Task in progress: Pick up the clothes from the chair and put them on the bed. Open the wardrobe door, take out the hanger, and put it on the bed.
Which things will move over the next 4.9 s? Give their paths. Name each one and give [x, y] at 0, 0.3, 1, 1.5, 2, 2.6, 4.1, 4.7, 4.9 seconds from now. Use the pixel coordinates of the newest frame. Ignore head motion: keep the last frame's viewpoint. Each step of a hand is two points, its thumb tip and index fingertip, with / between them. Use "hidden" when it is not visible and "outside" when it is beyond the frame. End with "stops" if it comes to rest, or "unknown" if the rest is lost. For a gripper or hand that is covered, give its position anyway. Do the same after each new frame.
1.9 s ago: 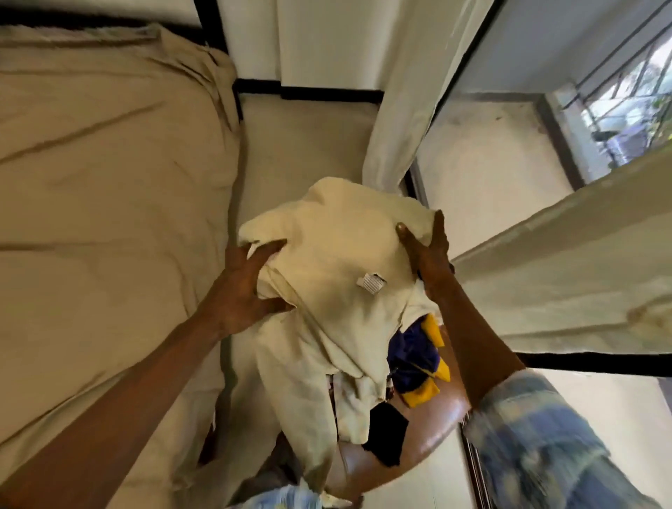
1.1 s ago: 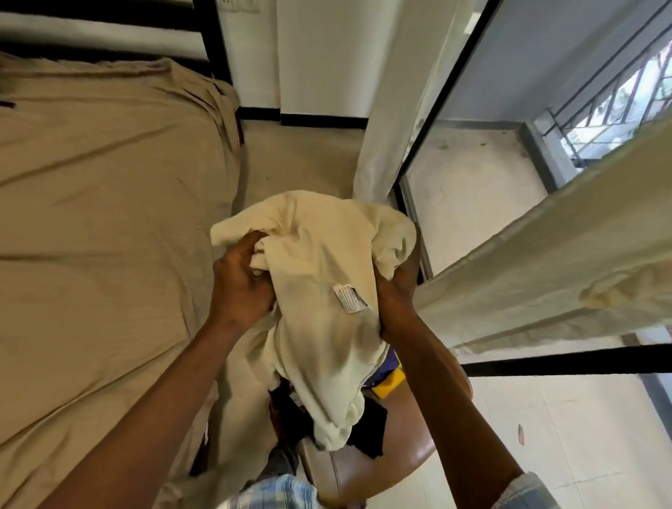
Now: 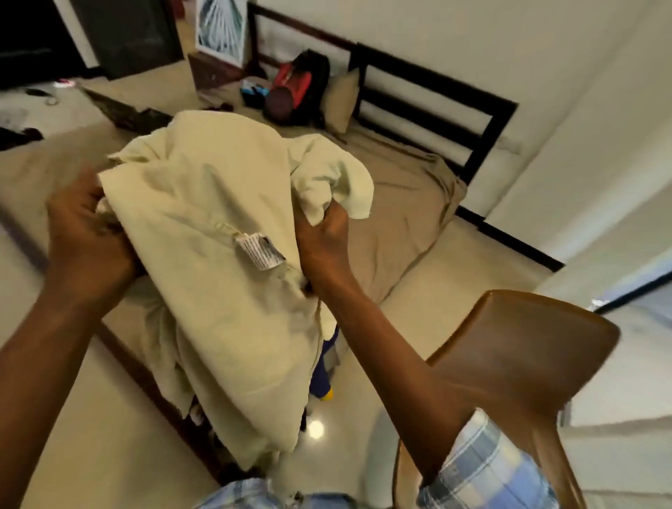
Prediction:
pile of clothes: [236, 283] [183, 261] [238, 284] [242, 296] [223, 319] stops
off-white button shirt: [231, 262] [152, 220] [222, 251] [226, 267] outside stops
right hand: [289, 188]/[293, 199] [219, 192]/[230, 202] [258, 269]/[261, 269] [271, 283]/[278, 269] [171, 356]/[161, 338] unknown

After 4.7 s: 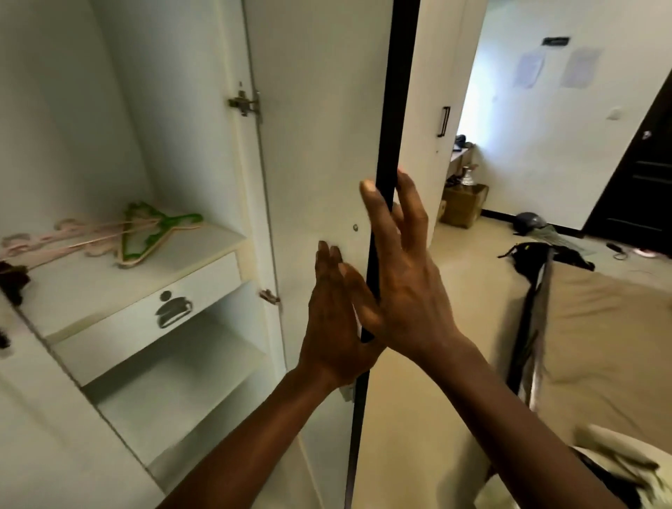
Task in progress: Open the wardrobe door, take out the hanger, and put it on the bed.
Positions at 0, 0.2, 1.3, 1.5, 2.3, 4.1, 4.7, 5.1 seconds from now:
light wood wardrobe door: [320, 231] [333, 218] [266, 241] stops
light wood wardrobe door: [52, 430] [52, 430] [52, 430] [52, 430] outside hidden hidden hidden
bunch of plastic hangers: [110, 236] [110, 236] [110, 236] [110, 236] [110, 236] [110, 236] [110, 236] [95, 232]
left hand: [400, 316]/[343, 254] [447, 293]/[386, 245] [382, 271]/[349, 242] [251, 300]/[221, 270] outside outside [81, 269]/[66, 245] [82, 239]/[62, 243]
right hand: [345, 255]/[374, 182] [414, 229]/[418, 184] [405, 216]/[410, 188] [288, 270]/[280, 243] outside outside [127, 259]/[134, 251] [122, 248]/[136, 250]

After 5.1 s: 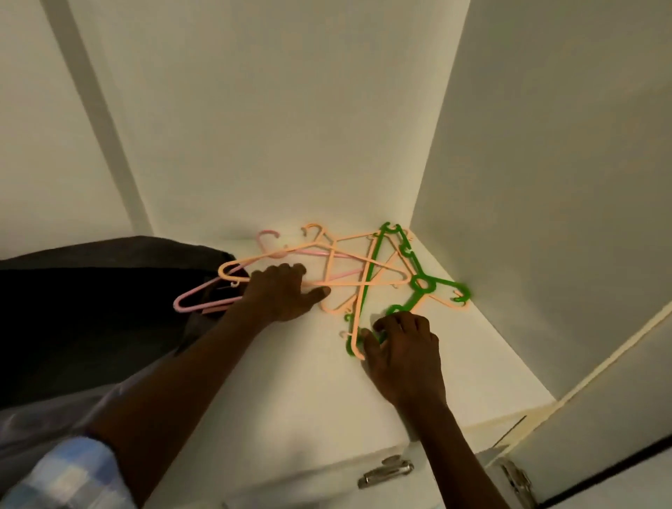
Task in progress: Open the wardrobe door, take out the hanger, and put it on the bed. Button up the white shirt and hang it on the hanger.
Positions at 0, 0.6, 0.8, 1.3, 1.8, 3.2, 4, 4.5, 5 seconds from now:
bunch of plastic hangers: [341, 278] [339, 268] [335, 261] [374, 165] hidden hidden hidden hidden hidden
left hand: [326, 288]/[303, 274] [361, 280]/[340, 276] [341, 266]/[336, 251] [337, 198]/[355, 152] outside unknown
right hand: [365, 333]/[377, 330] [324, 315]/[342, 317] [341, 303]/[358, 287] [397, 302]/[401, 295] unknown

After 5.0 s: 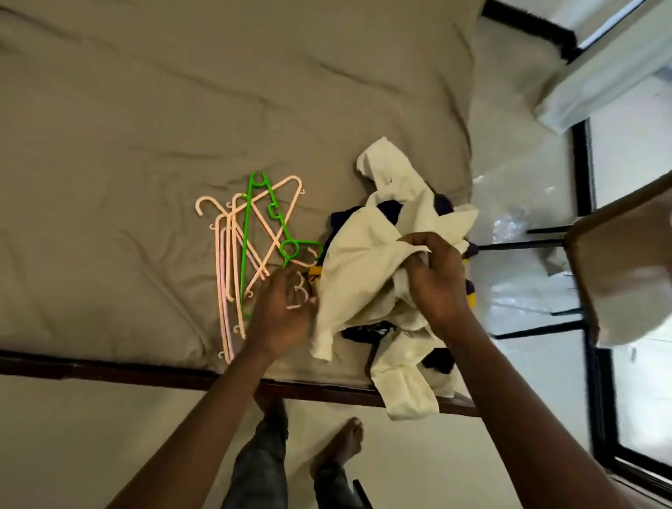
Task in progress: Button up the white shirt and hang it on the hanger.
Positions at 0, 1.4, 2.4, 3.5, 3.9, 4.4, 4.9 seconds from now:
off-white button shirt: [378, 268] [656, 190] hidden [376, 303] [380, 180] [372, 322] [344, 293]
left hand: [315, 299]/[304, 269] [574, 238]/[552, 217] unknown

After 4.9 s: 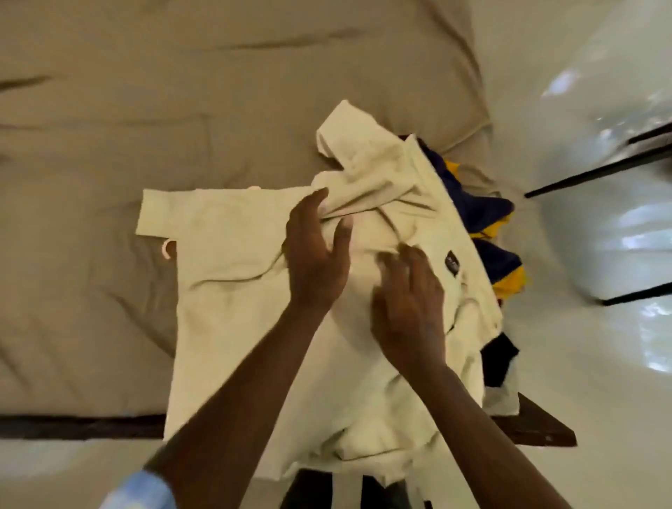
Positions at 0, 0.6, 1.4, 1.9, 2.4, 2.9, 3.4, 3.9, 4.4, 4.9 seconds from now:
off-white button shirt: [336, 325] [336, 325] [336, 325] [336, 325] [336, 325] [336, 325] [374, 334] [354, 319] [367, 324] [359, 326]
peach plastic hanger: hidden hidden [98, 334] [61, 321] [216, 305] [344, 293] [410, 286] [411, 260] [444, 262] [451, 281]
left hand: [344, 218]/[324, 194] [220, 349]/[205, 339] [101, 370]/[107, 361] [99, 345]/[98, 340] [249, 350]/[250, 341] [351, 329]/[353, 325] [389, 319]/[391, 315] [344, 200]/[312, 179] [403, 266]/[421, 251] [403, 295]/[394, 285]
right hand: [380, 293]/[387, 256] [306, 333]/[299, 289] [296, 341]/[295, 286] [304, 329]/[290, 282] [267, 350]/[265, 339] [485, 314]/[520, 310] [503, 319]/[498, 315] [406, 294]/[433, 284] [414, 301]/[421, 298] [403, 311]/[408, 312]

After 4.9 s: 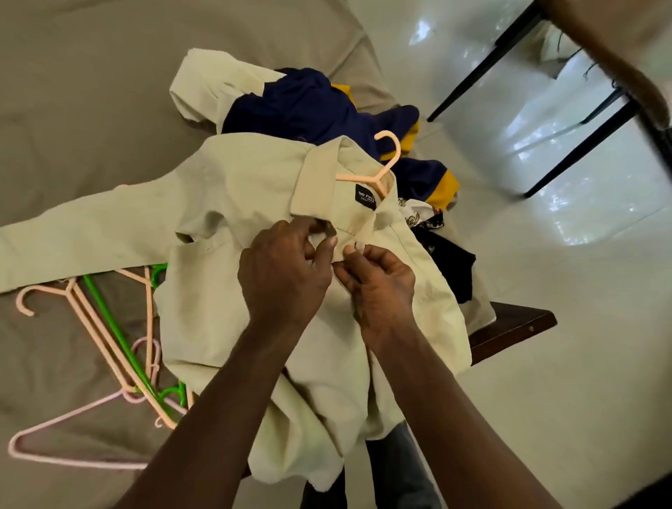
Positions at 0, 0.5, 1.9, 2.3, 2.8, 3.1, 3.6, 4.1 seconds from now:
off-white button shirt: [310, 299] [311, 282] [301, 297] [302, 295] [309, 295] [308, 293] [311, 292] [312, 298]
left hand: [333, 231]/[320, 225] [347, 210]/[333, 221] [345, 248]/[340, 240] [339, 242]/[334, 249] [348, 244]/[340, 251] [337, 233]/[335, 241] [342, 228]/[336, 233] [319, 283]/[313, 274]
right hand: [343, 252]/[349, 253] [344, 259]/[346, 257] [359, 267]/[347, 262] [347, 259]/[341, 259] [342, 262]/[347, 255] [347, 260]/[346, 247] [356, 245]/[350, 245] [364, 296]/[367, 294]

